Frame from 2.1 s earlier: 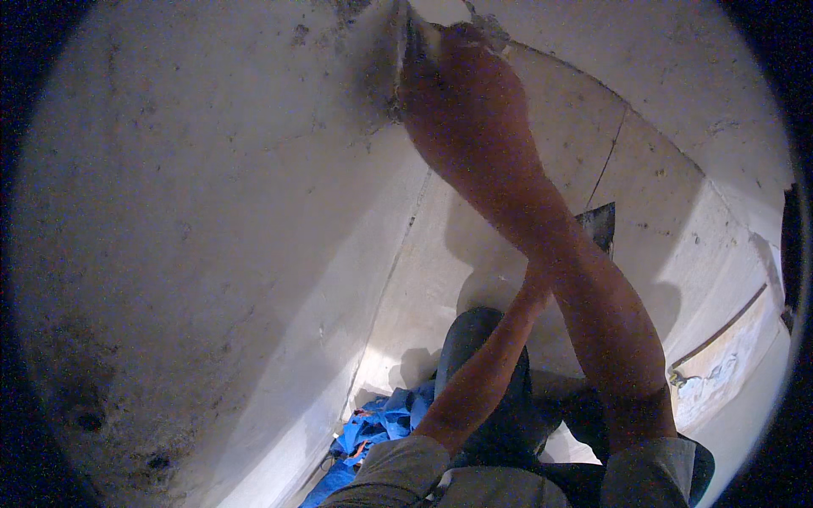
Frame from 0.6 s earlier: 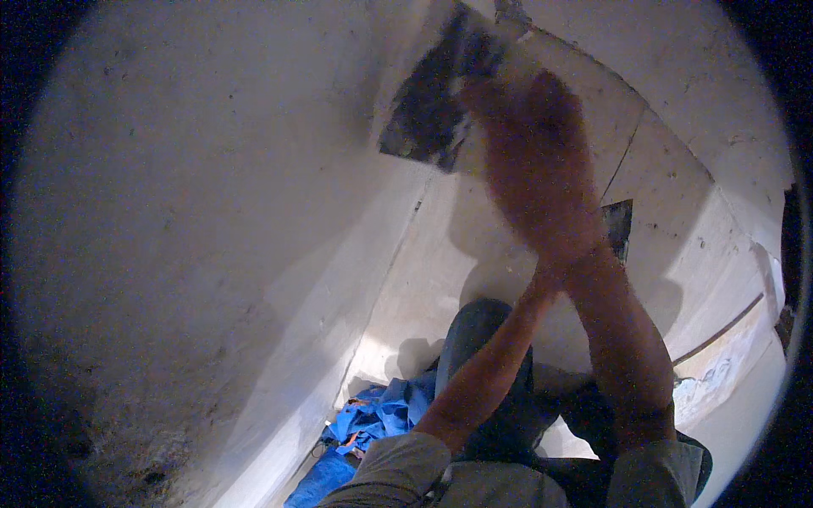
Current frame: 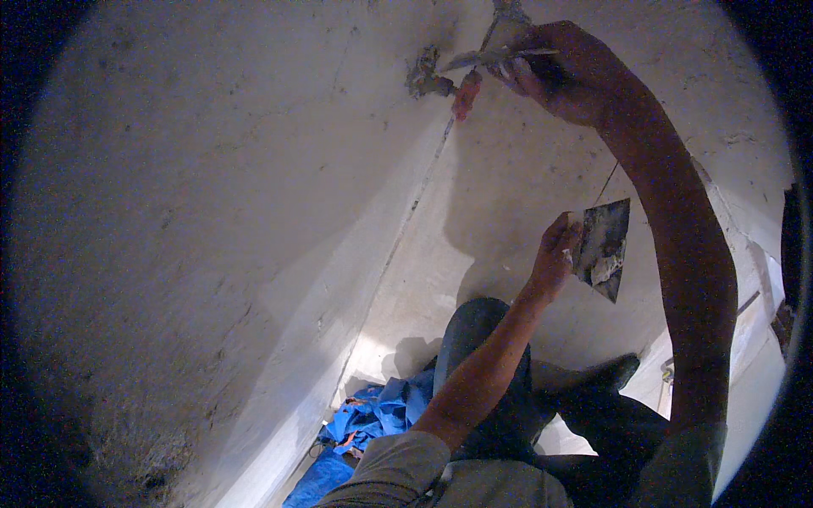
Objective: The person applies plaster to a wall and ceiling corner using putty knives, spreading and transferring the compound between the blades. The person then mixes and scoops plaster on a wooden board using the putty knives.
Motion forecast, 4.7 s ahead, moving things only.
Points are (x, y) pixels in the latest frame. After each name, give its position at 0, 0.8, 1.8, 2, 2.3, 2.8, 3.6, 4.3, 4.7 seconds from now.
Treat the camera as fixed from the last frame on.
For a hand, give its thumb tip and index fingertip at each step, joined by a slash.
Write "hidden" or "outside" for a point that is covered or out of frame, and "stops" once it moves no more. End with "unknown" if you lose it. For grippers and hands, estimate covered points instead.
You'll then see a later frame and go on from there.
flat steel putty blade: (498, 57) (576, 43) (653, 254) (651, 259) (640, 277) (648, 285) (507, 38) (528, 64) (467, 34)
flat steel putty blade: (600, 246) (584, 233) (595, 253) (602, 265) (598, 275) (589, 246) (593, 261) (600, 264) (591, 269)
left hand: (577, 228)/(570, 214) (566, 231)/(565, 213) (565, 242)/(569, 224) (579, 251)/(588, 235) (587, 252)/(596, 243) (572, 241)/(574, 236) (573, 232)/(576, 233) (580, 241)/(582, 238) (580, 235)/(586, 232)
right hand: (523, 42)/(509, 52) (638, 65)/(626, 47) (678, 270)/(654, 256) (672, 275)/(648, 267) (658, 287)/(633, 281) (665, 287)/(644, 289) (517, 61)/(513, 31) (541, 87)/(530, 55) (487, 72)/(477, 40)

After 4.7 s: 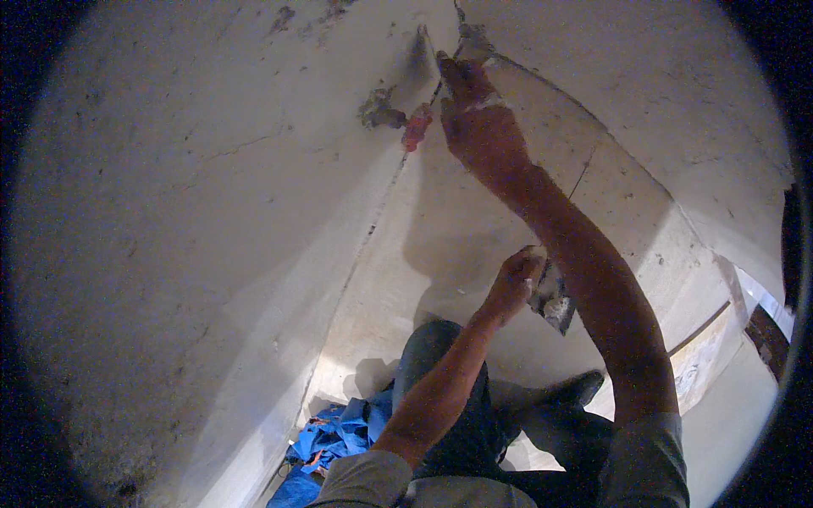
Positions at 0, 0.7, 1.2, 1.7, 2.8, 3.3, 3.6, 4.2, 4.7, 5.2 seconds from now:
flat steel putty blade: (434, 63) (488, 108) (429, 36) (425, 37) (412, 51) (437, 46) (389, 44) (418, 46) (440, 52) (498, 63)
left hand: (540, 260)/(547, 257) (546, 260)/(548, 267) (550, 265)/(549, 272) (551, 268)/(553, 259) (545, 264)/(539, 272) (547, 262)/(554, 262) (555, 262)/(561, 262) (552, 264)/(549, 271) stops
right hand: (452, 102)/(444, 70) (507, 141)/(490, 106) (456, 73)/(451, 42) (431, 50)/(435, 38) (442, 39)/(452, 52) (463, 50)/(467, 42) (425, 39)/(425, 31) (426, 30)/(455, 39) (476, 45)/(486, 39) (515, 69)/(507, 44)

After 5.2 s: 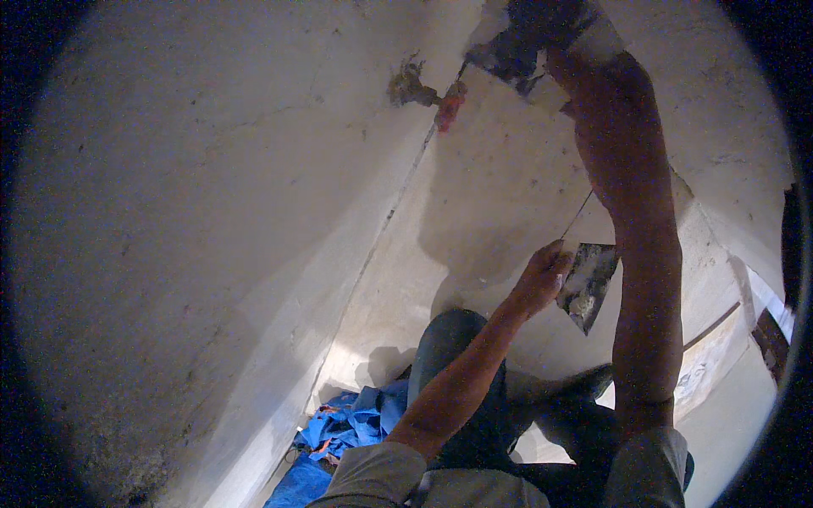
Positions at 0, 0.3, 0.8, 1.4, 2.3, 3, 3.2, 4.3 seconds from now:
flat steel putty blade: (536, 43) outside (419, 28) (407, 6) (425, 9) outside (399, 1) (407, 47)
flat steel putty blade: (587, 282) (574, 282) (598, 263) (598, 265) (590, 283) stops
right hand: (554, 51)/(546, 24) (513, 25)/outside (428, 88)/(426, 26) (402, 110)/(418, 100) outside outside outside (381, 125)/(411, 60)

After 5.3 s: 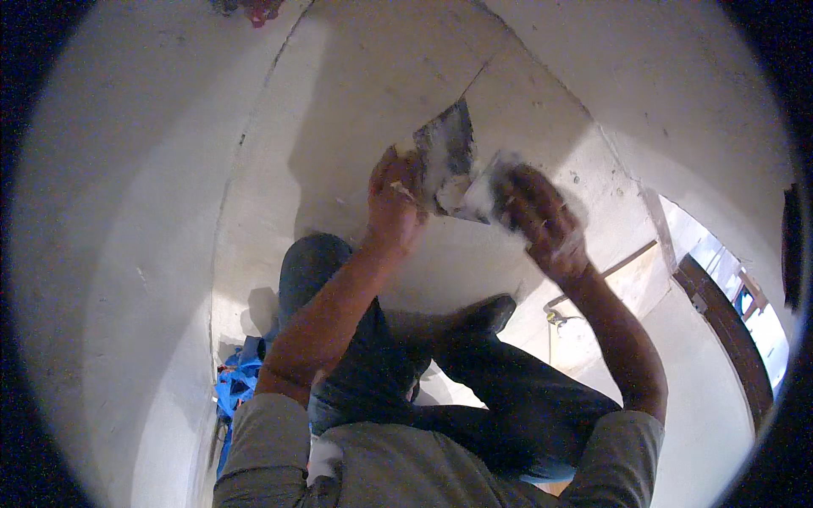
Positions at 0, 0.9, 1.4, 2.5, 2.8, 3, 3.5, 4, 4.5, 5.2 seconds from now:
flat steel putty blade: (511, 193) (499, 210) (510, 213) (241, 39) (233, 34) (210, 24) (132, 38) (236, 18) outside (231, 25)
flat steel putty blade: (441, 163) (454, 206) (454, 186) (452, 174) stops
left hand: (416, 174)/(419, 155) (446, 174)/(448, 178) (436, 182)/(444, 163) (431, 159)/(432, 153) (424, 154)/(429, 155) (414, 149)/(421, 153) (428, 149)/(434, 153) (425, 154)/(432, 162) stops
right hand: (525, 220)/(507, 191) (521, 247)/(496, 225) (538, 235)/(513, 218) (248, 61)/(267, 36) (230, 66)/(261, 25) (210, 54)/(246, 9) (132, 112)/(140, 24) (245, 29)/(260, 15) (188, 35)/outside (228, 77)/(239, 20)

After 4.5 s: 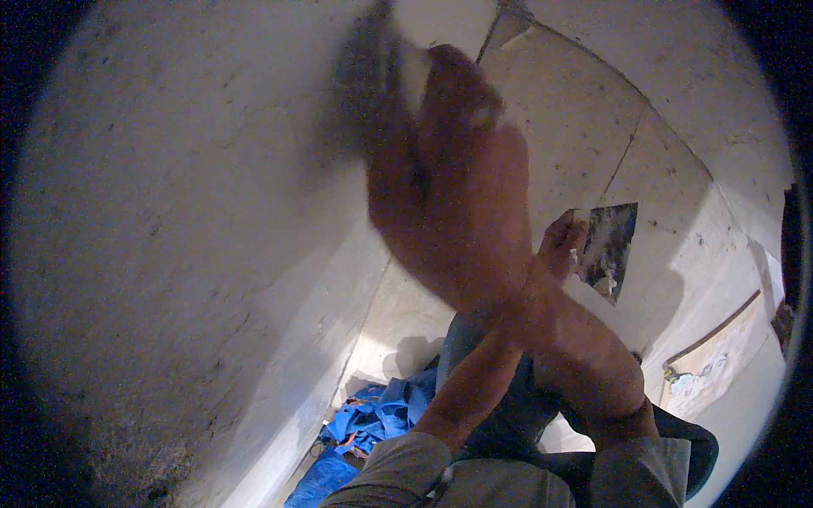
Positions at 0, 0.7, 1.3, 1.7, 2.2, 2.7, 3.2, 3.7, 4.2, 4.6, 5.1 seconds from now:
flat steel putty blade: (399, 79) (419, 114) (444, 160) (388, 122) (397, 139) (439, 182) (436, 244) (624, 228) (634, 276) (522, 141) (298, 121)
flat steel putty blade: (606, 248) (605, 247) (605, 249) (606, 249) (605, 248) (605, 251) (591, 235) (583, 234) (550, 203) (562, 210) (579, 221)
left hand: (579, 228)/(579, 234) (581, 224)/(581, 231) (583, 224)/(584, 232) (579, 226)/(577, 215) (580, 223)/(576, 216) (586, 230)/(584, 226) (561, 223)/(560, 211) (567, 224)/(566, 217) (511, 216)/(506, 199) (560, 203)/(553, 189) (555, 205)/(559, 202)
right hand: (392, 132)/(375, 65) (424, 169)/(428, 110) (441, 194)/(444, 133) (381, 167)/(396, 101) (406, 202)/(413, 139) (440, 190)/(444, 180) (475, 289)/(445, 229) (643, 257)/(619, 237) (639, 287)/(624, 274) (560, 213)/(556, 173) (342, 177)/(338, 94)

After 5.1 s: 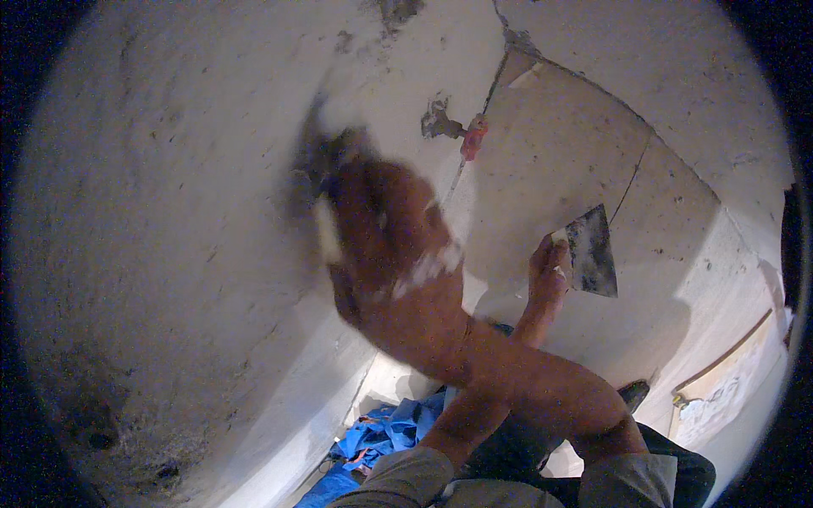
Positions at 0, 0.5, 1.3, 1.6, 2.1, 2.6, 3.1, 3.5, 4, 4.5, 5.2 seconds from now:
flat steel putty blade: (335, 171) (434, 119) (345, 154) (433, 102) (345, 285) (335, 298) (727, 371) (706, 420) (708, 397) (698, 404) (690, 425)
flat steel putty blade: (587, 254) (593, 257) (593, 258) (595, 256) (587, 256) (590, 259) (578, 256) (540, 245) (548, 334) (546, 347) (635, 347)
left hand: (564, 239)/(569, 236) (569, 250)/(568, 245) (569, 243)/(575, 247) (570, 264)/(563, 252) (569, 241)/(574, 239) (566, 244)/(574, 240) (572, 256)/(573, 240) (519, 253)/(527, 226) (530, 341)/(542, 315) (525, 352)/(545, 328) (647, 329)/(644, 315)
right hand: (369, 218)/(367, 153) (421, 173)/(443, 123) (397, 217)/(359, 140) (450, 157)/(440, 90) (397, 323)/(363, 277) (364, 342)/(340, 296) (735, 390)/(729, 381) (704, 431)/(709, 422) (703, 415)/(709, 406) (696, 420)/(703, 404) (684, 440)/(692, 430)

